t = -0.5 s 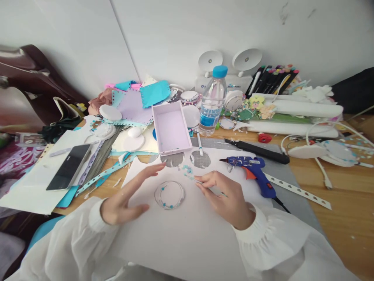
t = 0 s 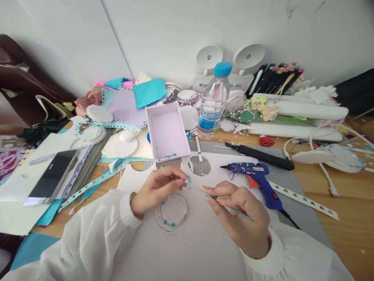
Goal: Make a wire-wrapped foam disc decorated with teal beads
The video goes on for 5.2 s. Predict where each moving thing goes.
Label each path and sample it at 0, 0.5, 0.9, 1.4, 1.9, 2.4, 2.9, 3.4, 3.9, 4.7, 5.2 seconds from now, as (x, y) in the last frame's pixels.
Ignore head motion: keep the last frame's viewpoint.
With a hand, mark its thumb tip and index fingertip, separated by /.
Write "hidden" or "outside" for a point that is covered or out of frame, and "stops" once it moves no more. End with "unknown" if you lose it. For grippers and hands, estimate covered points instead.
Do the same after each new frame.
wire-wrapped white foam disc with teal beads: (172, 212) (172, 212) (172, 212) (172, 212) (172, 212) (172, 212) (172, 212) (187, 209) (185, 206) stops
teal tweezers: (222, 203) (217, 196) (221, 197) (219, 197) (181, 189) (173, 210) (158, 212) (143, 210) (146, 223) (151, 225) (148, 217)
small pale teal bead: (188, 183) (184, 184) (187, 186) (186, 187) (177, 179) (166, 170) (166, 170) (166, 176) (174, 191) (178, 194) (174, 185)
left hand: (185, 181)/(189, 182) (182, 187)/(184, 188) (183, 190)/(184, 190) (182, 189)/(185, 190) (181, 187)/(185, 199) (170, 185)/(175, 202) (165, 188)/(166, 208) (160, 193)/(150, 215) (162, 213)/(151, 228) (168, 217)/(156, 232) (165, 202)/(155, 222)
right hand: (211, 202)/(223, 210) (208, 198)/(222, 200) (211, 196)/(224, 199) (211, 195)/(224, 200) (189, 202)/(183, 214) (183, 208)/(181, 191) (184, 207)/(183, 211) (201, 197)/(202, 200) (175, 193)/(175, 197) (179, 194)/(184, 204) (201, 188)/(199, 178)

